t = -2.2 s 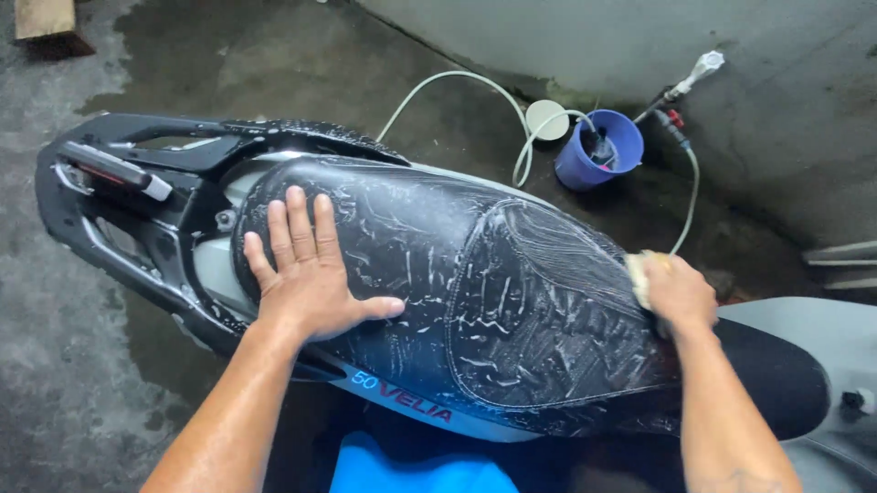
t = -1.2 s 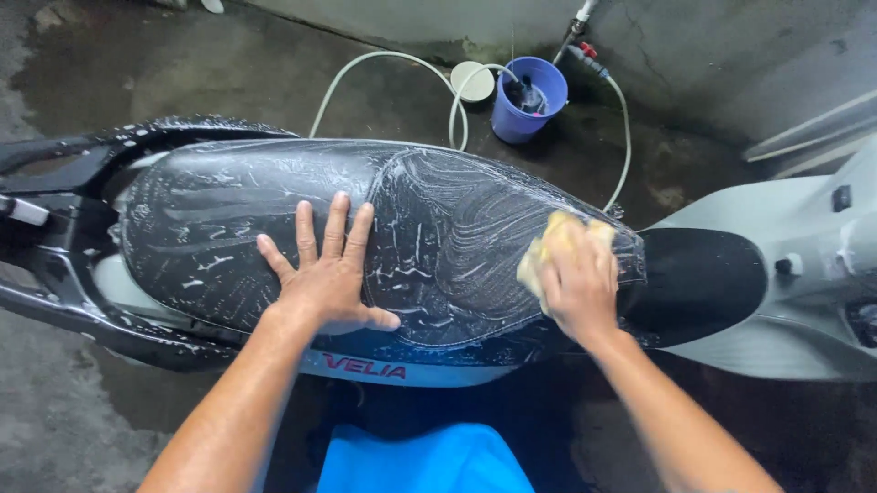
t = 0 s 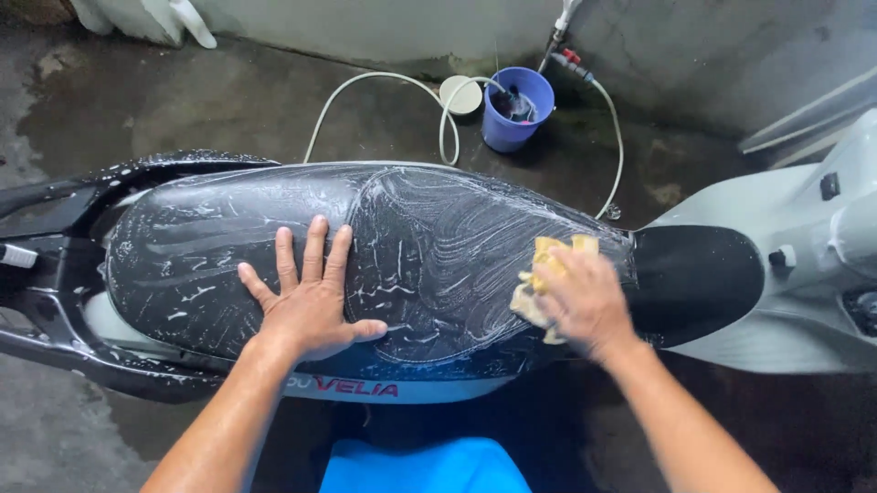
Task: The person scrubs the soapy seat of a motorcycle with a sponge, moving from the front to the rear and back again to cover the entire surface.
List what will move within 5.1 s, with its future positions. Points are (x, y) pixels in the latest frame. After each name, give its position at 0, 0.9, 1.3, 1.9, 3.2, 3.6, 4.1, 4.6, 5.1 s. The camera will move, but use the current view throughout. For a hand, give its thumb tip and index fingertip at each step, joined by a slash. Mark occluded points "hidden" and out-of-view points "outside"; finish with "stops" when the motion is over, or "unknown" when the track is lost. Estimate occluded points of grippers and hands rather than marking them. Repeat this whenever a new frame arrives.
yellow sponge cloth: (551, 279) (628, 271) (609, 250) (403, 188) (452, 340) (409, 352) (404, 330) (385, 222) (390, 225)
left hand: (386, 333)/(344, 228) (383, 334)/(341, 229) (384, 330)/(340, 229) (383, 340)/(342, 232) (368, 348)/(345, 240) (366, 347)/(347, 250) (351, 329)/(354, 254) (347, 333)/(286, 229) (331, 337)/(287, 231)
right hand: (537, 295)/(534, 268) (631, 249)/(636, 249) (598, 228)/(609, 227) (391, 177)/(387, 160) (453, 349)/(486, 337) (393, 359)/(436, 342) (392, 341)/(406, 314) (375, 226)/(385, 196) (374, 232)/(386, 203)

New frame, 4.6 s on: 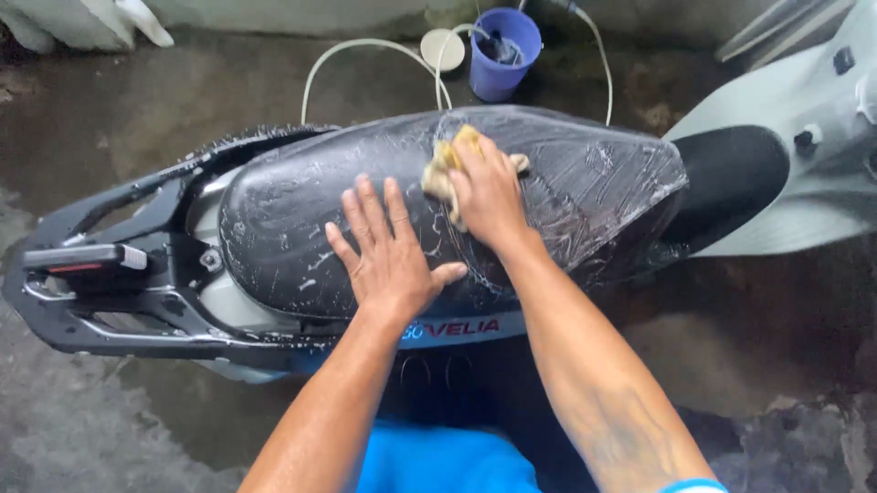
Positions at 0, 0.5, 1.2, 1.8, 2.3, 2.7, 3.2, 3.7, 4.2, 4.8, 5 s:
yellow sponge cloth: (458, 167) (463, 169) (346, 153) (334, 210) (294, 186) (296, 183) (373, 148) (385, 203) (343, 225) (307, 162) (385, 174)
left hand: (462, 273)/(386, 184) (451, 278)/(384, 187) (366, 165)/(346, 137) (362, 240)/(318, 186) (307, 197)/(266, 161) (318, 188)/(285, 153) (386, 130)/(372, 121) (404, 229)/(407, 190) (361, 239)/(347, 203) (322, 157)/(299, 125) (404, 186)/(395, 153)
right hand: (450, 173)/(453, 142) (449, 180)/(454, 149) (420, 306)/(480, 211) (399, 245)/(487, 197) (422, 223)/(490, 197) (420, 225)/(490, 197) (422, 225)/(488, 195) (404, 250)/(486, 196) (404, 281)/(492, 194) stops

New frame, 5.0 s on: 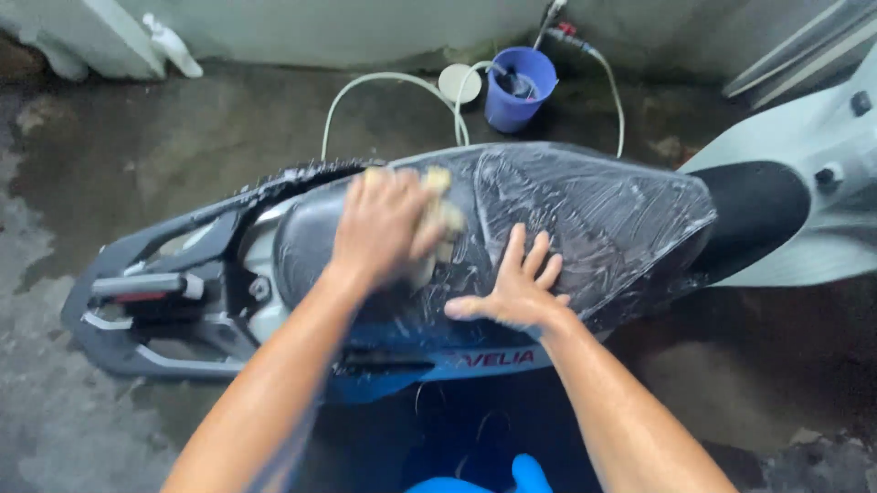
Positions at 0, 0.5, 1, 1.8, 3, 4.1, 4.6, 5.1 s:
yellow sponge cloth: (423, 212) (329, 205) (355, 267) (368, 256) (433, 295) (489, 149) (577, 184) (673, 183)
left hand: (442, 224)/(433, 193) (337, 197)/(311, 177) (366, 266)/(324, 243) (374, 249)/(334, 228) (407, 236)/(400, 207) (488, 243)/(411, 216) (498, 242)/(417, 218) (497, 238)/(409, 212)
right hand: (442, 318)/(522, 228) (447, 320)/(527, 228) (448, 322)/(527, 233) (448, 315)/(529, 224) (450, 363)/(423, 259) (482, 140)/(486, 135) (577, 183)/(573, 169) (677, 176)/(674, 161)

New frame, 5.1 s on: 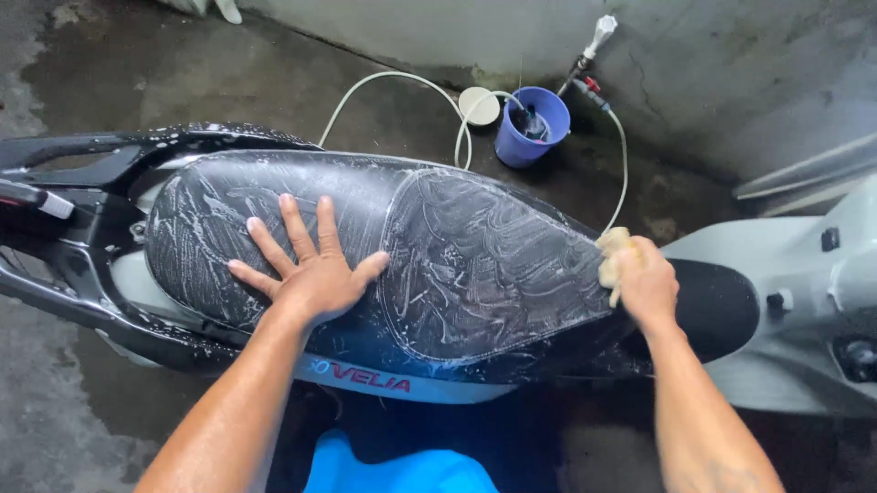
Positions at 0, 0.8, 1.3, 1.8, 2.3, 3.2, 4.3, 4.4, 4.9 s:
yellow sponge cloth: (618, 260) (488, 218) (588, 270) (631, 278) (565, 331) (588, 351) (597, 352) (596, 352) (636, 310)
left hand: (392, 254)/(320, 201) (381, 277)/(403, 227) (444, 326)/(459, 249) (508, 310)/(553, 310) (493, 330)/(548, 300) (521, 341)/(533, 300) stops
right hand: (622, 255)/(626, 239) (467, 217)/(475, 197) (570, 275)/(577, 254) (639, 273)/(642, 257) (555, 338)/(588, 330) (605, 345)/(605, 351) (608, 346)/(601, 343) (607, 340)/(595, 337) (645, 297)/(642, 295)

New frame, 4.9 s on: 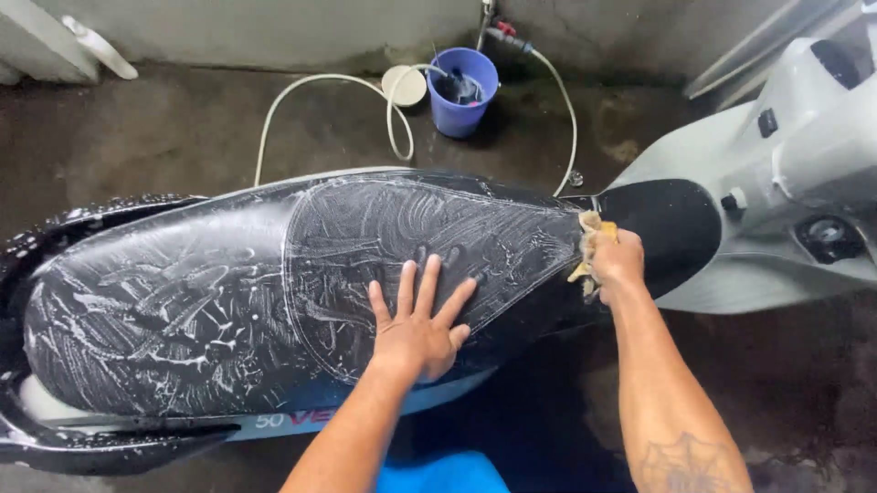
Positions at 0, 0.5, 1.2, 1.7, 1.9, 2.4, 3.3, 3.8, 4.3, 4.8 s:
yellow sponge cloth: (593, 252) (564, 227) (525, 210) (500, 189) (485, 199) (465, 193) (380, 176) (380, 197) (508, 238) (404, 268)
left hand: (468, 325)/(467, 282) (468, 323)/(469, 279) (469, 324)/(470, 279) (467, 324)/(473, 280) (467, 324)/(472, 279) (408, 339)/(390, 252) (387, 292)/(387, 248) (409, 333)/(392, 253) (406, 331)/(387, 246) (303, 315)/(262, 255)
right hand: (598, 237)/(595, 235) (569, 220)/(581, 204) (527, 200)/(534, 184) (504, 180)/(501, 189) (489, 180)/(487, 181) (461, 184)/(468, 180) (376, 159)/(375, 153) (373, 185)/(372, 172) (503, 245)/(504, 219) (388, 281)/(390, 257)

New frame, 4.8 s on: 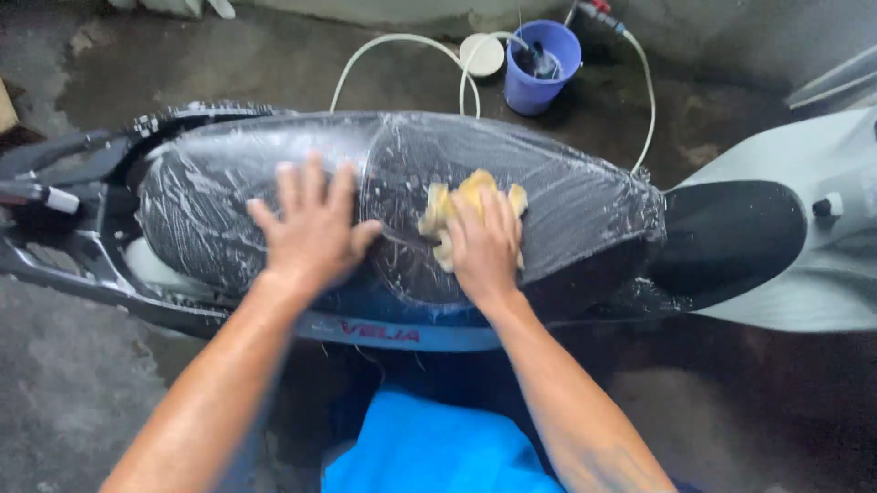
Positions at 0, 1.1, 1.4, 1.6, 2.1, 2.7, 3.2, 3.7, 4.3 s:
yellow sponge cloth: (467, 212) (399, 132) (360, 123) (315, 139) (358, 118) (289, 203) (269, 141) (284, 131) (226, 147)
left hand: (373, 232)/(346, 169) (347, 280)/(284, 186) (350, 282)/(288, 190) (349, 274)/(286, 186) (351, 275)/(278, 196) (300, 225)/(295, 183) (306, 158)/(284, 129) (300, 127)/(283, 117) (253, 143)/(235, 121)
right hand: (450, 222)/(455, 199) (395, 123)/(392, 109) (353, 113)/(356, 104) (305, 139)/(303, 124) (354, 112)/(368, 95) (292, 266)/(297, 201) (319, 280)/(382, 184) (315, 286)/(379, 188) (310, 294)/(374, 186)

